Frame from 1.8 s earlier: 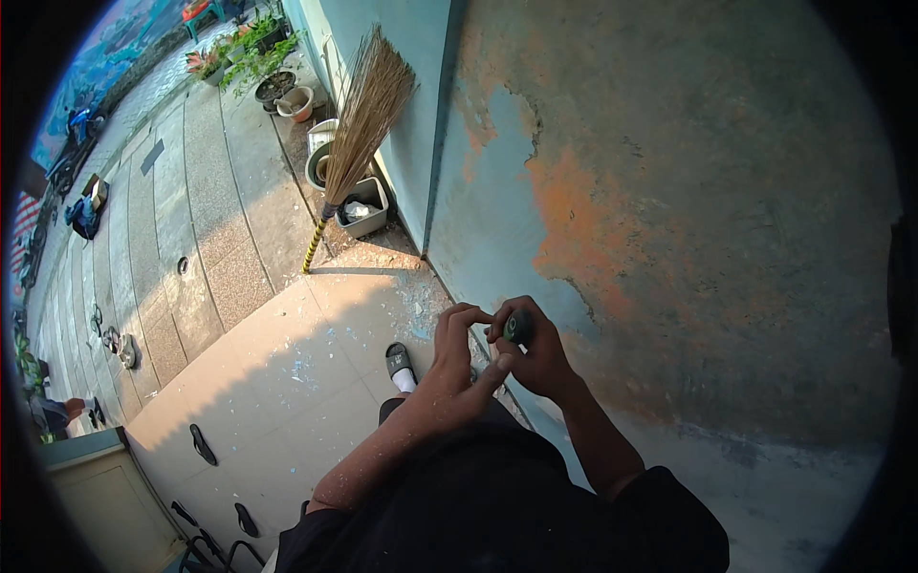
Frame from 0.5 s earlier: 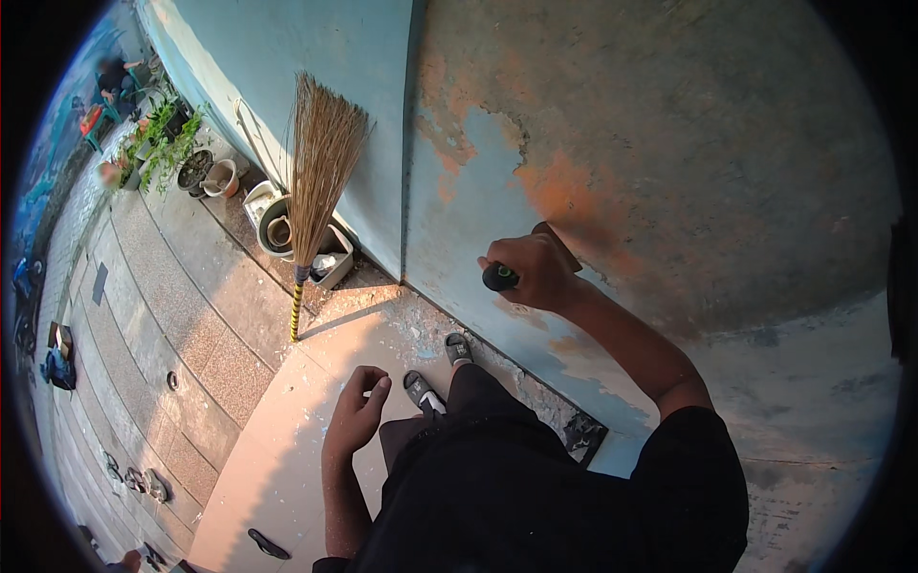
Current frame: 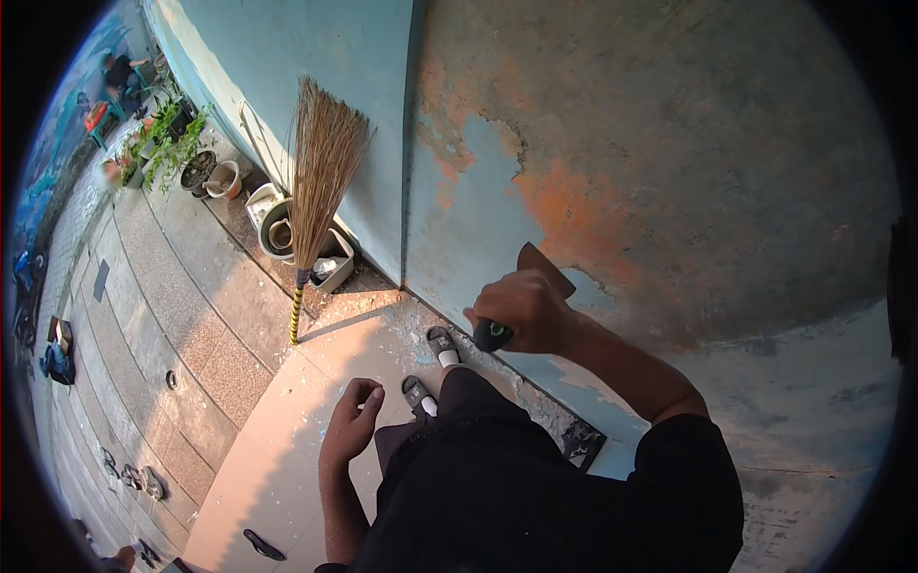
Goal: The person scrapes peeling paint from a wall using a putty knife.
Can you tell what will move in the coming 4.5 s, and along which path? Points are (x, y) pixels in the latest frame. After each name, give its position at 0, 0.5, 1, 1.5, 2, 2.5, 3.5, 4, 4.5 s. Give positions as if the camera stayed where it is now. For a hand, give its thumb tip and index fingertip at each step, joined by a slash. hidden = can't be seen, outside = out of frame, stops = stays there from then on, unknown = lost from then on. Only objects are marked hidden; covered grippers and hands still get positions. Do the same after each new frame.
putty knife with black and green handle: (524, 297) (522, 290) (530, 275) (533, 267) (521, 289) (522, 273) (508, 323) (494, 301) (531, 262)
left hand: (381, 392)/(378, 390) (395, 382)/(391, 381) (406, 378)/(402, 376) (398, 386)/(394, 381) (394, 394)/(391, 392) (392, 384)/(389, 379) (457, 377)/(436, 341) (514, 294)/(507, 292) (467, 263)/(516, 256)
right hand: (476, 302)/(494, 301) (478, 307)/(483, 298) (481, 302)/(486, 296) (479, 293)/(483, 285) (477, 299)/(484, 292) (475, 291)/(481, 285) (491, 330)/(499, 320) (540, 335)/(528, 301) (567, 371)/(555, 360)

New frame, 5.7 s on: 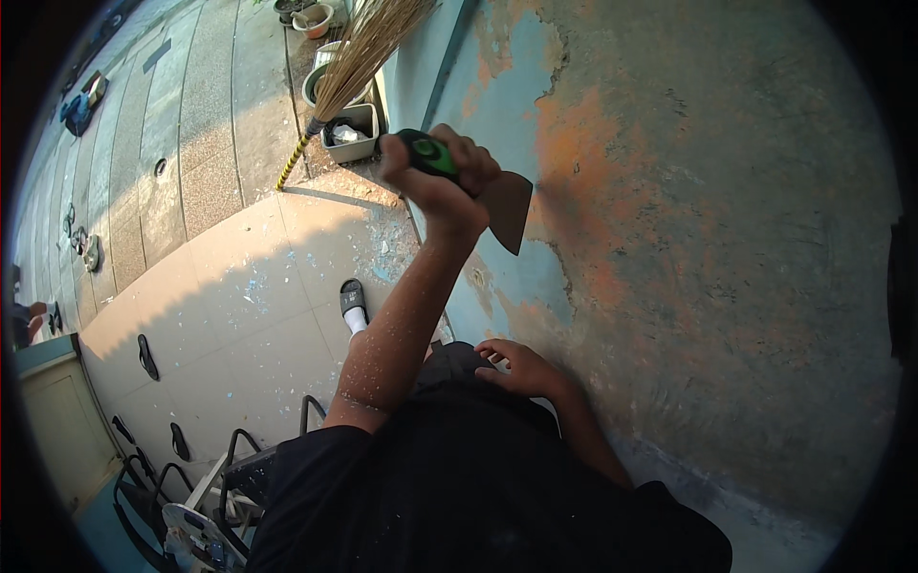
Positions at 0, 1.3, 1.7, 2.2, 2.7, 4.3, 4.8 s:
putty knife with black and green handle: (473, 186) (472, 177) (488, 184) (479, 183) (480, 185) (396, 233) (466, 108)
left hand: (362, 141)/(448, 163) (375, 114)/(476, 153) (361, 126)/(471, 154) (360, 132)/(460, 160) (382, 126)/(471, 160) (423, 267)/(448, 183) (322, 184)/(339, 153)
right hand: (479, 374)/(479, 350) (480, 373)/(481, 351) (480, 374)/(482, 351) (480, 373)/(481, 348) (479, 373)/(480, 347) (415, 229)/(431, 169) (405, 102)/(424, 114)

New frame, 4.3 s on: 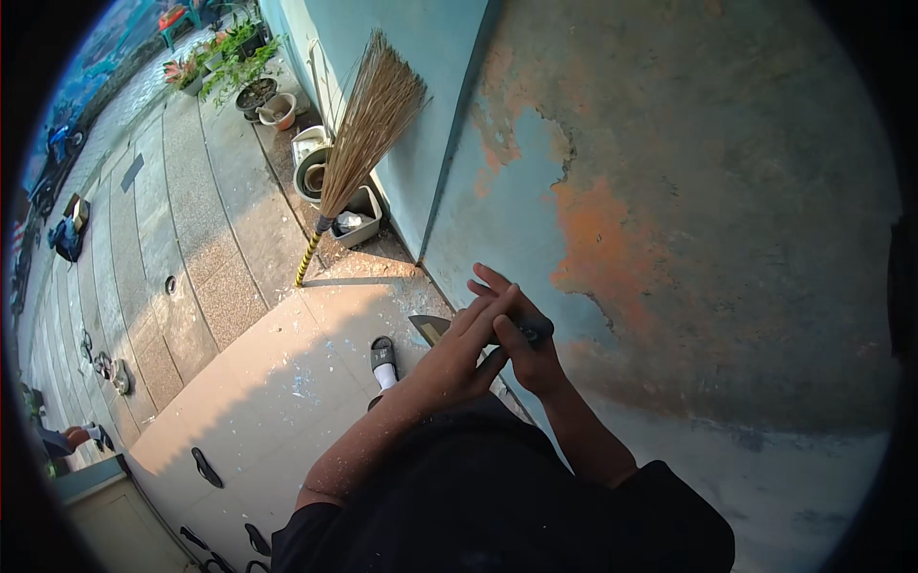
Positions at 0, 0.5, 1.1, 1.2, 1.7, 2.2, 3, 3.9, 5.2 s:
putty knife with black and green handle: (480, 331) (510, 223) (495, 230) (481, 240) (512, 248) (509, 234) (483, 252) (493, 238) (491, 241)
left hand: (506, 349)/(509, 282) (390, 299)/(394, 267) (357, 287)/(368, 275) (355, 289)/(365, 278) (361, 291)/(370, 281) (369, 286)/(378, 277) (361, 293)/(371, 286) (351, 295)/(361, 285) (360, 298)/(369, 290)
right hand: (498, 326)/(491, 273) (458, 225)/(480, 235) (423, 227)/(448, 236) (423, 227)/(446, 233) (445, 249)/(462, 251) (457, 243)/(462, 238) (433, 247)/(440, 240) (441, 227)/(445, 218) (431, 241)/(443, 239)

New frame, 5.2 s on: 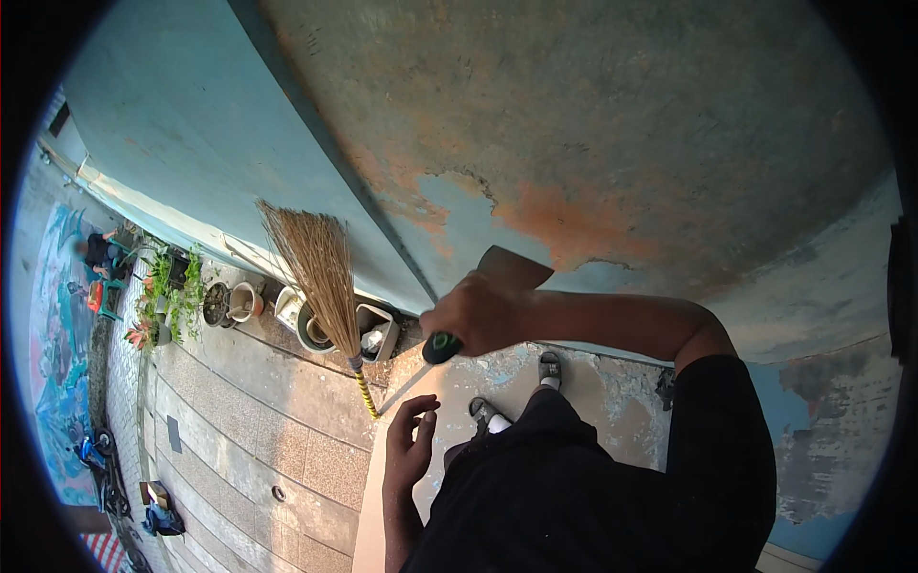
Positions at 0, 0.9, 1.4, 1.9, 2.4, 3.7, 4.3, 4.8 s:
putty knife with black and green handle: (486, 301) (488, 269) (490, 321) (488, 331) (499, 273) (508, 308) (475, 341) (487, 344)
left hand: (431, 412)/(433, 399) (429, 414)/(431, 400) (433, 417)/(433, 402) (430, 411)/(431, 396) (433, 410)/(435, 395) (439, 427)/(440, 412) (452, 403)/(433, 369) (502, 330)/(495, 320)
right hand: (445, 339)/(452, 332) (457, 306)/(456, 294) (453, 357)/(458, 345) (451, 356)/(449, 345) (473, 310)/(472, 301) (471, 346)/(468, 333) (443, 377)/(438, 363) (517, 374)/(518, 323)

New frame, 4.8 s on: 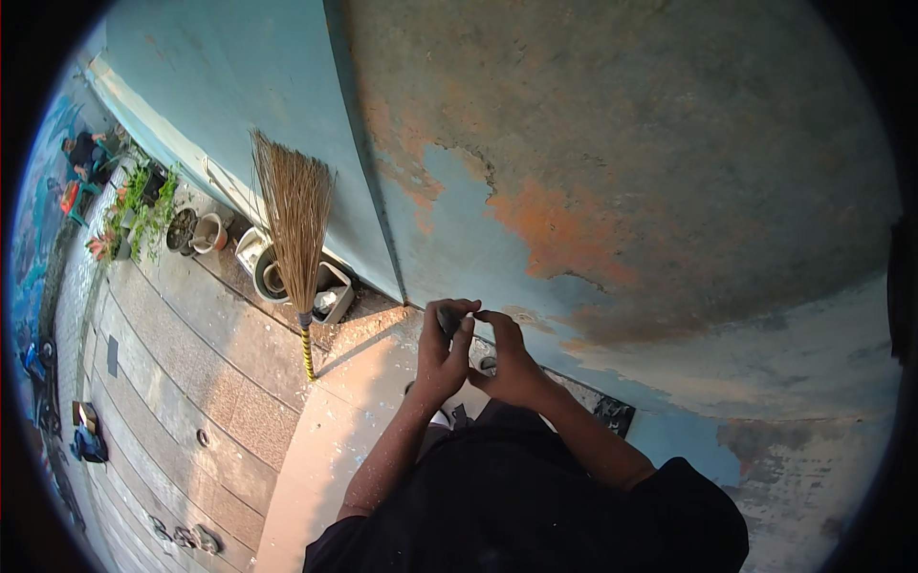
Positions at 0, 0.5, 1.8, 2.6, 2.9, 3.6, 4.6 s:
putty knife with black and green handle: (450, 329) (456, 324) (482, 282) (468, 290) (456, 289) (453, 299) (465, 278)
left hand: (469, 319)/(463, 307) (394, 310)/(428, 333) (427, 253)/(448, 278) (417, 258)/(435, 282) (404, 264)/(422, 287) (393, 280)/(417, 300) (410, 246)/(427, 274)
right hand: (471, 367)/(484, 317) (577, 355)/(572, 345) (589, 362)/(580, 352) stops

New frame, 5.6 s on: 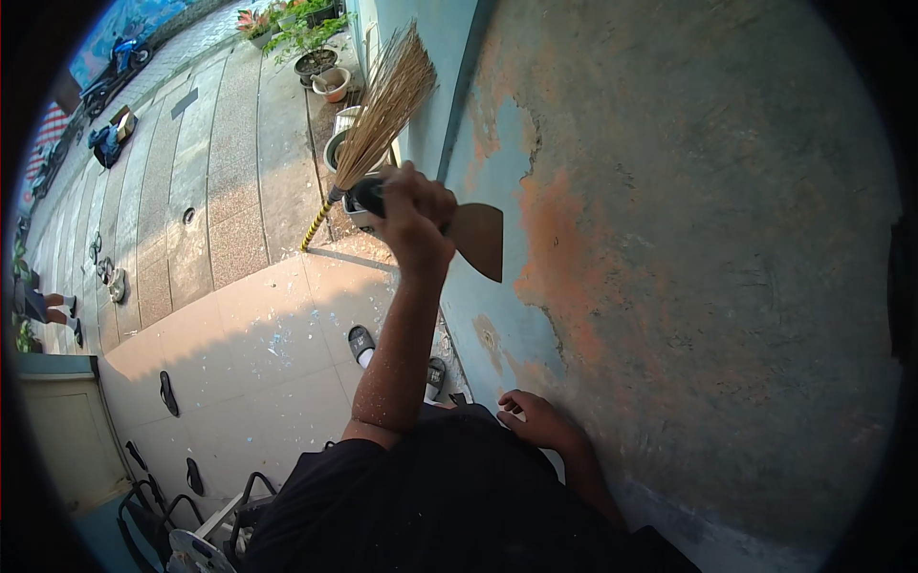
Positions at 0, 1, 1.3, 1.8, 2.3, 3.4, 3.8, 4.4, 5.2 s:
putty knife with black and green handle: (439, 222) (463, 220) (476, 213) (440, 218) (438, 215) (439, 197) (444, 206) (423, 190) (438, 205)
left hand: (418, 165)/(416, 193) (454, 160)/(443, 184) (472, 161)/(465, 183) (422, 162)/(419, 188) (418, 158)/(416, 190) (405, 134)/(402, 163) (408, 140)/(410, 168) (395, 124)/(393, 153) (417, 147)/(420, 178)
right hand: (500, 416)/(503, 404) (501, 413)/(503, 403) (499, 413)/(502, 402) (487, 411)/(489, 402) (489, 409)/(491, 399) (487, 396)/(490, 386) unknown

